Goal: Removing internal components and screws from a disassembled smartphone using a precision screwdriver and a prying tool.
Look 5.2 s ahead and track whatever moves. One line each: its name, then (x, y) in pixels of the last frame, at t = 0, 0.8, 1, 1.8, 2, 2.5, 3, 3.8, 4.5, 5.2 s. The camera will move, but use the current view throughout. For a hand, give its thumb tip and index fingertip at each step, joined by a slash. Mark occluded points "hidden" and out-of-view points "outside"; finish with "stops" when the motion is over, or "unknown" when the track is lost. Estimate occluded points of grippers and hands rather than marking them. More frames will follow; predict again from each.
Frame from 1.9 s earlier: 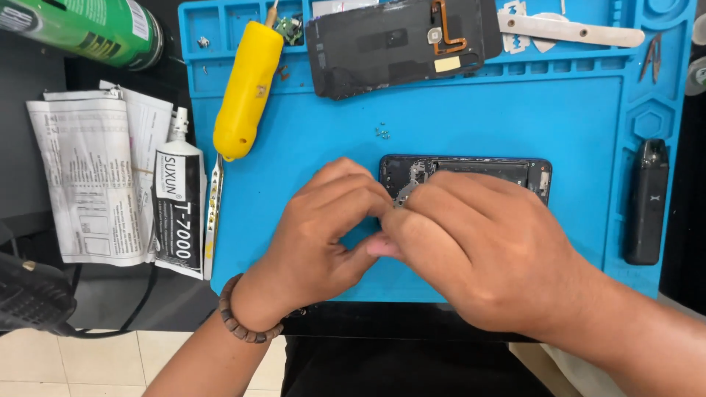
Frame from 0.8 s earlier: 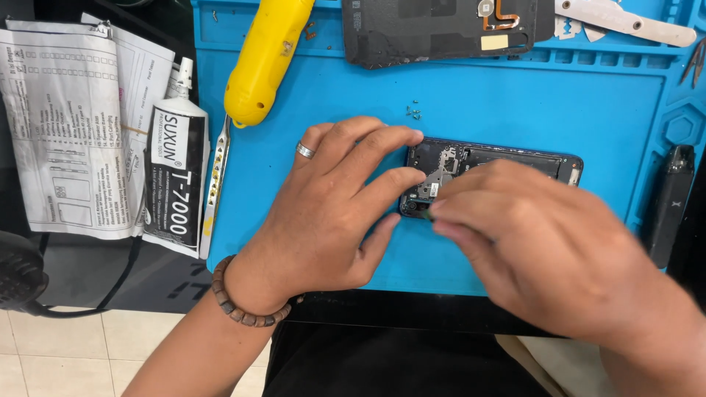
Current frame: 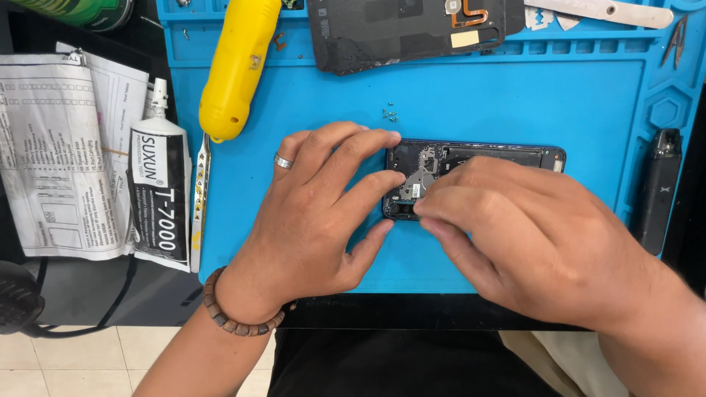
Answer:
green precision screwdriver: hidden hidden hidden (469, 220) (501, 200) (540, 153) (546, 150) (555, 146) (556, 143) (537, 152)
left hand: (395, 218)/(398, 179) (393, 217)/(399, 182) (392, 219)/(398, 184) (412, 228)/(411, 207) (421, 227)/(417, 223) (429, 236)/(416, 243) (449, 245)/(453, 219) (452, 241)/(438, 226) (421, 245)/(422, 243) (424, 233)/(447, 225)
right hand: (425, 226)/(430, 201) (428, 249)/(418, 208) (431, 249)/(423, 222) (449, 230)/(450, 207) (477, 197)/(478, 177) (520, 137)/(528, 109) (540, 131)/(547, 97) (530, 131)/(556, 88) (517, 139)/(546, 90) (509, 141)/(528, 98)

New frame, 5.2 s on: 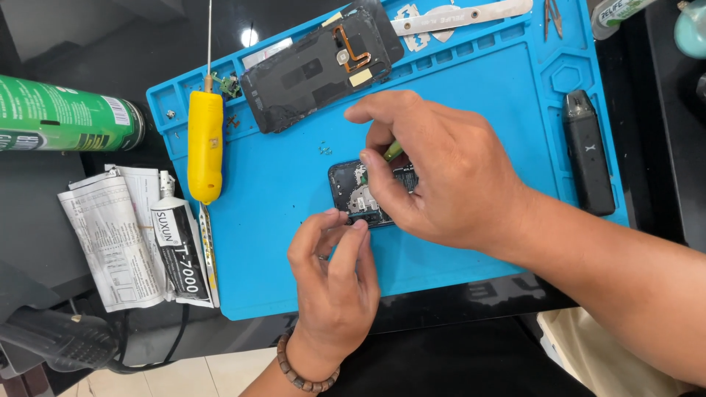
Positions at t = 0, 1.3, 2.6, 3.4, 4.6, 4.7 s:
green precision screwdriver: (392, 151) (387, 157) (385, 156) (386, 154) (348, 212) (334, 226)
left hand: (360, 235)/(361, 225) (354, 231)/(370, 212) (297, 223)/(296, 207) (294, 183)/(298, 174) (294, 168)/(302, 161) (303, 202)/(315, 191)
right hand: (373, 148)/(357, 117) (369, 154)/(350, 125) (363, 152)/(352, 118) (360, 155)/(349, 120) (321, 230)/(314, 193) (308, 238)/(308, 209)

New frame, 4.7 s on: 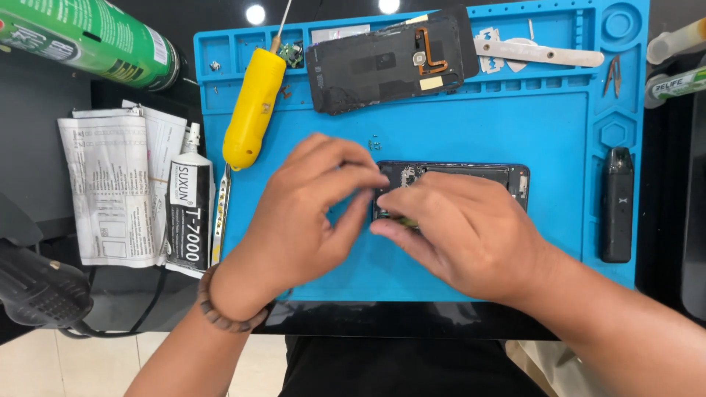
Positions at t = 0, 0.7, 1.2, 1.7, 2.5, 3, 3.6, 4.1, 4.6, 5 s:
green precision screwdriver: (408, 222) (375, 228) (353, 232) (386, 228) (405, 214) (370, 217) (399, 215) (364, 212) (366, 226) hidden
left hand: (374, 191)/(387, 183) (390, 239)/(366, 235) (370, 242)/(386, 227) (373, 234)/(360, 223) (346, 212)/(363, 187) (347, 213)/(367, 186) (355, 226)/(370, 184) (356, 225)/(372, 182) (355, 229)/(364, 192) (367, 231)/(365, 232)
right hand: (374, 228)/(386, 199) (365, 239)/(369, 238) (365, 236)/(360, 223) (362, 239)/(375, 206) (391, 217)/(393, 201) (374, 228)/(387, 220) (377, 217)/(390, 208) (375, 219)/(383, 211) (360, 246)/(382, 227) (366, 243)/(361, 226)

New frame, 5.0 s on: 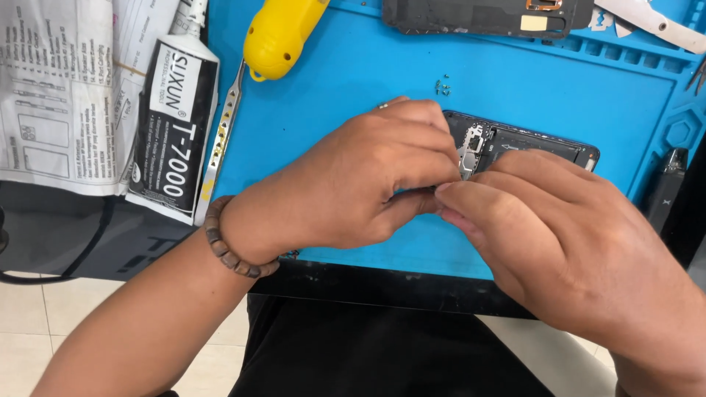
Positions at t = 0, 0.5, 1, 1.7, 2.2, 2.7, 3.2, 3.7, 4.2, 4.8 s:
green precision screwdriver: hidden hidden hidden hidden hidden hidden (458, 195) (494, 201) (517, 195) (589, 131)
left hand: (458, 199)/(446, 200) (464, 212)/(465, 213) (453, 209)/(448, 209) (480, 225)/(459, 202) (428, 209)/(489, 169) (423, 178)/(460, 163) (427, 172)/(453, 159) (429, 169)/(454, 157) (432, 167)/(455, 157) (469, 147)/(460, 150)
right hand: (453, 214)/(454, 193) (444, 210)/(468, 195) (443, 209)/(476, 190) (462, 216)/(461, 196) (466, 219)/(460, 199) (459, 212)/(467, 203) (450, 213)/(478, 187) (451, 215)/(483, 179) (497, 203)/(493, 183) (569, 144)/(617, 112)

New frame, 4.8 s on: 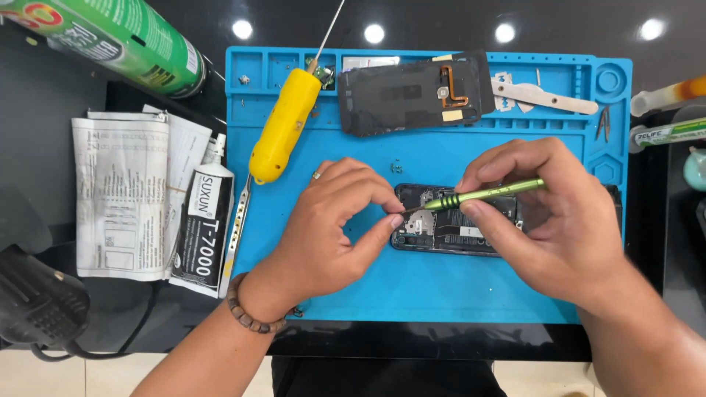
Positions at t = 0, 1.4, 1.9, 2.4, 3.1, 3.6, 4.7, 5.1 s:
green precision screwdriver: (477, 195) hidden hidden (447, 241) hidden hidden hidden (425, 246)
left hand: (401, 216)/(395, 219) (423, 241)/(417, 241) (428, 241)/(420, 242) (425, 246)/(422, 244) (427, 246)/(416, 251) (428, 245)/(415, 251) (423, 244)/(417, 250) (419, 243)/(421, 248)
right hand: (469, 205)/(490, 181) (431, 236)/(431, 233) (435, 230)/(435, 238) (454, 218)/(453, 229) (434, 239)/(432, 236) (435, 239)/(432, 239) (438, 235)/(429, 240) (437, 241)/(434, 246)

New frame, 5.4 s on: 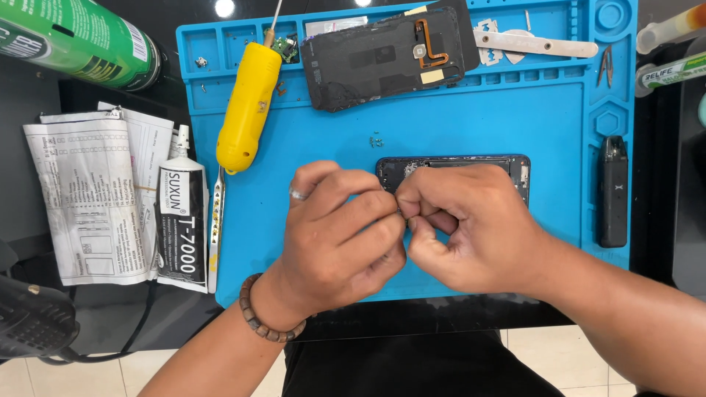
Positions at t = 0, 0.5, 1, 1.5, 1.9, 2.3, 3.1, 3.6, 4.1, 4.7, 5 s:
opened black smartphone: (452, 191) (452, 191) (452, 191) (452, 191) (452, 191) (455, 197) (374, 221) (373, 215) (377, 213) (381, 222) (381, 222)
green precision screwdriver: (424, 212) (456, 195) hidden hidden hidden hidden (497, 163) (491, 152) (493, 151) (502, 152) (480, 161)
left hand: (399, 219)/(392, 228) (394, 230)/(391, 230) (363, 166)/(361, 173) (374, 142)/(369, 144) (466, 245)/(487, 161) (463, 247)/(482, 179) (416, 252)/(415, 171) (421, 258)/(415, 175) (434, 246)/(412, 177) (347, 127)/(326, 148) (338, 119)/(321, 56)
right hand: (426, 225)/(418, 225) (446, 209)/(435, 222) (524, 109)/(531, 130) (603, 52)/(605, 13) (686, 53)/(678, 0) (643, 83)/(620, 41) (478, 154)/(488, 145) (451, 159)/(474, 136) (465, 150)/(480, 125) (471, 147)/(489, 123) (450, 161)/(461, 136)

